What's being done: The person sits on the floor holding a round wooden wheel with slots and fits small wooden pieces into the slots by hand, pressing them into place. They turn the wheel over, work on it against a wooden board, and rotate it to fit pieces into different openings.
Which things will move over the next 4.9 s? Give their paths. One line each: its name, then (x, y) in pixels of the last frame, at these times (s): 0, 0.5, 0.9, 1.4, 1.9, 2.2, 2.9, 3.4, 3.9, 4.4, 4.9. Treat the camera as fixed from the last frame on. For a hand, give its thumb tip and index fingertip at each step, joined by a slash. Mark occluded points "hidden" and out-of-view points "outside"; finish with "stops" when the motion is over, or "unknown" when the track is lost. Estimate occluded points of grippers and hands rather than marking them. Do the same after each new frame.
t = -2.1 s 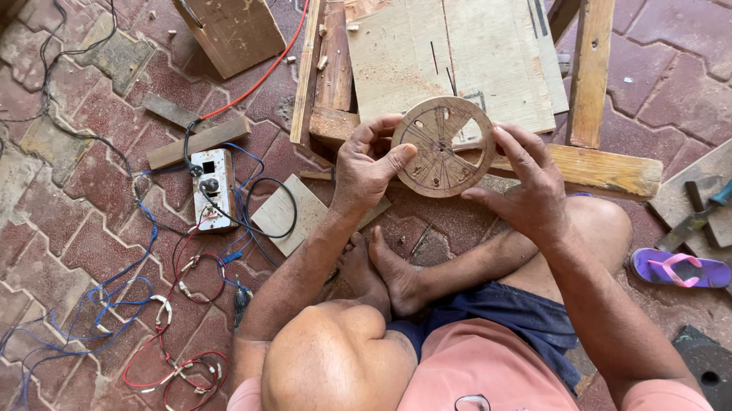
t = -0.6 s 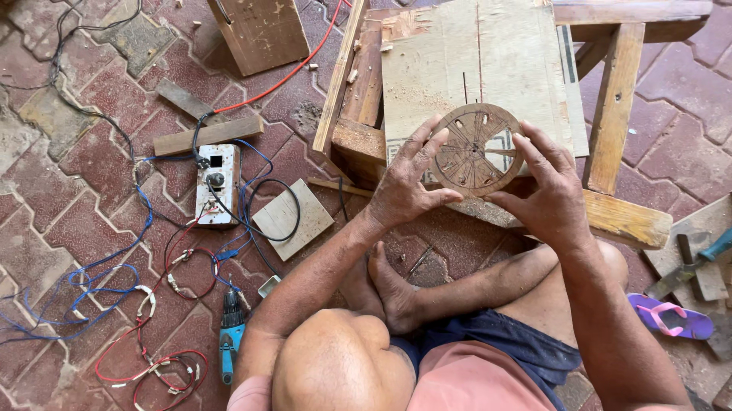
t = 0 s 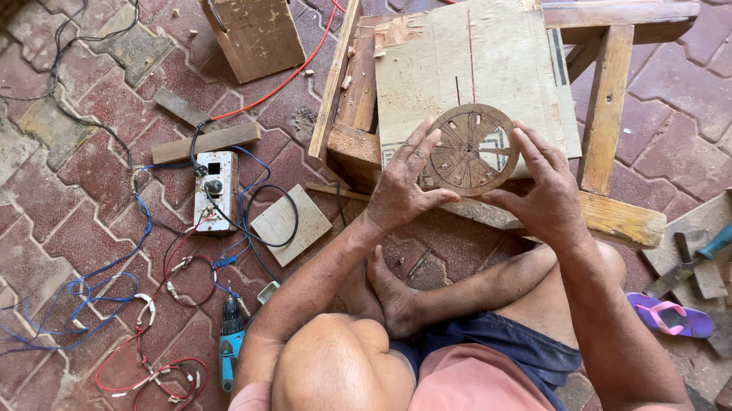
round slotted wooden wheel: (471, 150) (471, 146) (475, 149) (478, 152) (482, 150) (487, 145) (496, 144) (494, 143) (489, 139) (485, 132) (484, 130)
left hand: (457, 203)/(439, 132) (458, 201)/(436, 126) (464, 204)/(436, 123) (468, 206)/(439, 126) (475, 203)/(445, 125) (481, 198)/(453, 121) (483, 195)/(457, 124) (479, 191)/(456, 129) (473, 186)/(453, 125) (469, 179)/(451, 120) (470, 176)/(451, 120)
right hand: (483, 201)/(514, 129) (488, 197)/(513, 129) (491, 200)/(517, 131) (495, 201)/(514, 133) (495, 200)/(517, 129) (492, 199)/(520, 122) (499, 192)/(525, 118) (497, 188)/(526, 118) (489, 184)/(519, 115) (487, 176)/(515, 109) (485, 174)/(514, 107)

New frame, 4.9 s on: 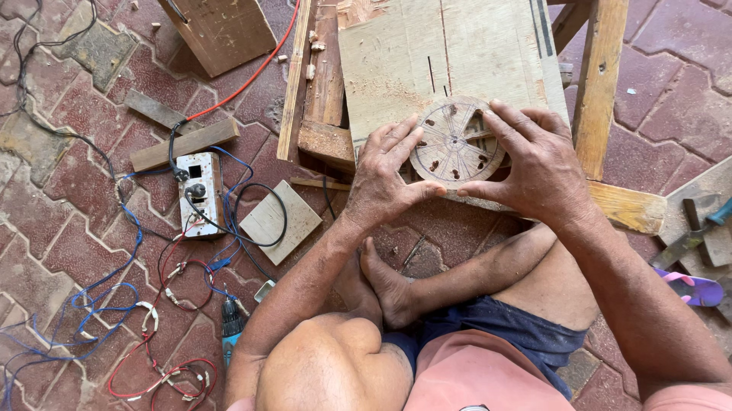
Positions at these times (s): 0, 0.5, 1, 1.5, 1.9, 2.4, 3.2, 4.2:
left hand: (444, 195)/(416, 131) (445, 191)/(417, 128) (442, 189)/(418, 131) (438, 185)/(418, 127) (448, 196)/(418, 125) (441, 192)/(416, 127) (436, 188)/(418, 121) (434, 182)/(418, 115)

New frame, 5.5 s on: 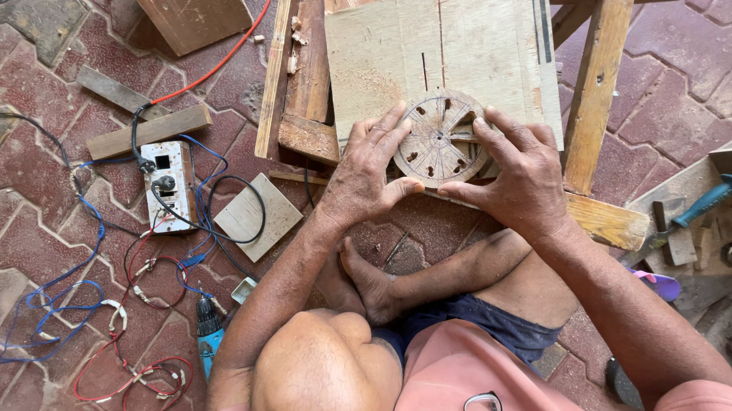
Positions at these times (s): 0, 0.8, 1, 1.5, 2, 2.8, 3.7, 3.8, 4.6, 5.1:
round slotted wooden wheel: (441, 138) (441, 133) (441, 133) (441, 132) (441, 130) (441, 128) (441, 130) (440, 132) (439, 147) (438, 155)
left hand: (420, 190)/(406, 122) (420, 186)/(406, 118) (420, 186)/(405, 116) (421, 187)/(405, 118) (421, 183)/(405, 113) (420, 181)/(405, 113) (420, 186)/(405, 117) (419, 186)/(405, 118) (416, 200)/(403, 129) (416, 208)/(403, 138)
right hand: (446, 192)/(480, 127) (444, 187)/(481, 119) (445, 186)/(480, 118) (445, 187)/(480, 119) (442, 184)/(479, 118) (444, 183)/(480, 116) (445, 184)/(479, 115) (447, 187)/(480, 118) (446, 202)/(477, 138) (445, 210)/(475, 144)

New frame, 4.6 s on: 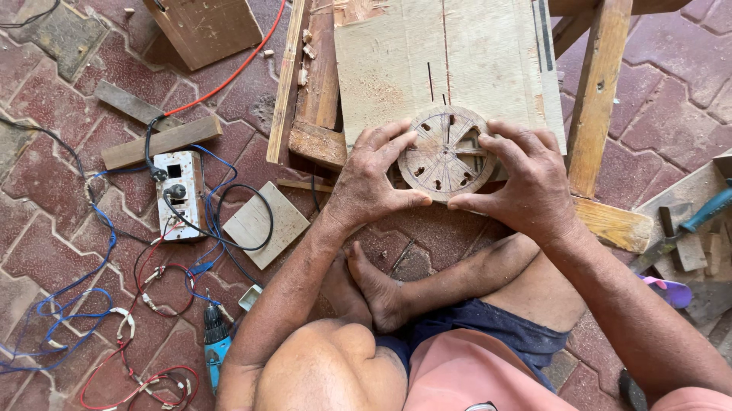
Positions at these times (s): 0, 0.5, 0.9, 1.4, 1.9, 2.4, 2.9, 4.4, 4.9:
round slotted wooden wheel: (446, 152) (445, 159) (445, 159) (443, 160) (439, 160) (436, 155) (432, 153) (430, 146) (431, 143)
left hand: (424, 204)/(411, 135) (424, 211)/(411, 143) (421, 211)/(411, 144) (437, 220)/(413, 143) (431, 210)/(412, 140) (422, 206)/(414, 134) (418, 206)/(413, 131) (426, 196)/(415, 118) (425, 192)/(415, 115)
right hand: (454, 206)/(483, 142) (453, 213)/(482, 149) (453, 214)/(480, 147) (453, 215)/(479, 152) (458, 207)/(476, 155) (460, 203)/(473, 158) (452, 201)/(471, 159) stops

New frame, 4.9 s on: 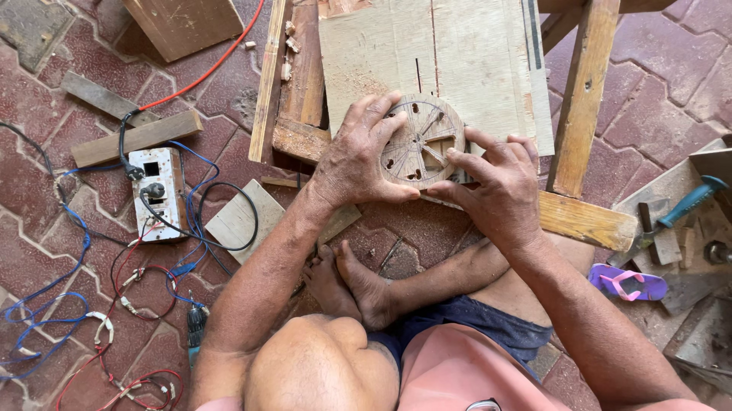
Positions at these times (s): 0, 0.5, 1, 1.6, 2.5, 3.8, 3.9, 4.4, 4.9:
round slotted wooden wheel: (417, 142) (420, 138) (422, 141) (427, 142) (427, 146) (426, 149) (423, 150) (436, 229) (354, 342)
left hand: (411, 192)/(401, 112) (419, 190)/(399, 112) (427, 193)/(398, 117) (436, 193)/(401, 124) (444, 193)/(403, 126) (410, 202)/(382, 146) (405, 216)/(373, 136) (372, 264)/(303, 157) (339, 252)/(326, 226)
right hand: (432, 195)/(453, 157) (437, 191)/(455, 151) (443, 191)/(457, 148) (448, 190)/(462, 148) (455, 187)/(464, 146) (448, 203)/(513, 155) (447, 197)/(537, 149) (456, 223)/(598, 171) (411, 287)/(413, 258)

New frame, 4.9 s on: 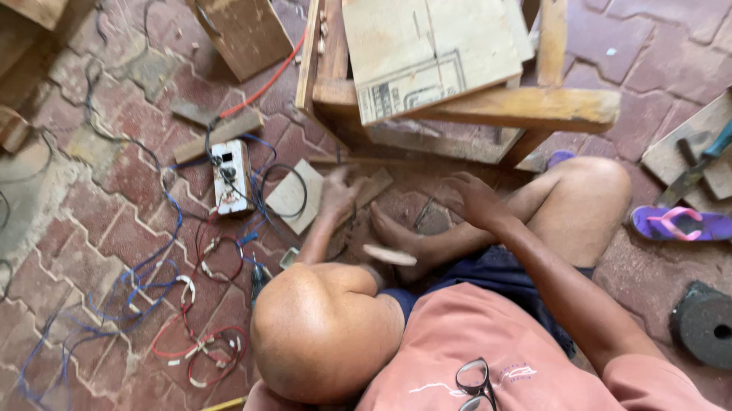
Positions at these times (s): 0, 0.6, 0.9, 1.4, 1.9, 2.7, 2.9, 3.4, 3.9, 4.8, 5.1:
round slotted wooden wheel: (390, 255) (382, 254) (381, 208) (409, 153) (410, 151) (402, 151) (414, 141) (406, 143) (405, 153) (431, 182) (414, 194)
left hand: (372, 174)/(361, 158) (360, 314)/(369, 309) (358, 214)/(362, 208) (380, 159)/(383, 136) (382, 158)/(383, 137) (375, 159)/(375, 138) (386, 159)/(377, 133) (395, 147)/(389, 111) (402, 143)/(400, 132) (394, 182)/(395, 164) (387, 190)/(393, 173)
right hand: (436, 202)/(436, 176) (403, 257)/(382, 241) (399, 223)/(397, 216) (444, 179)/(433, 177) (449, 174)/(441, 176) (446, 171)/(435, 172) (453, 147)/(446, 149) (360, 189)/(344, 204) (358, 189)/(346, 201) (464, 203)/(456, 210) (442, 213)/(427, 204)

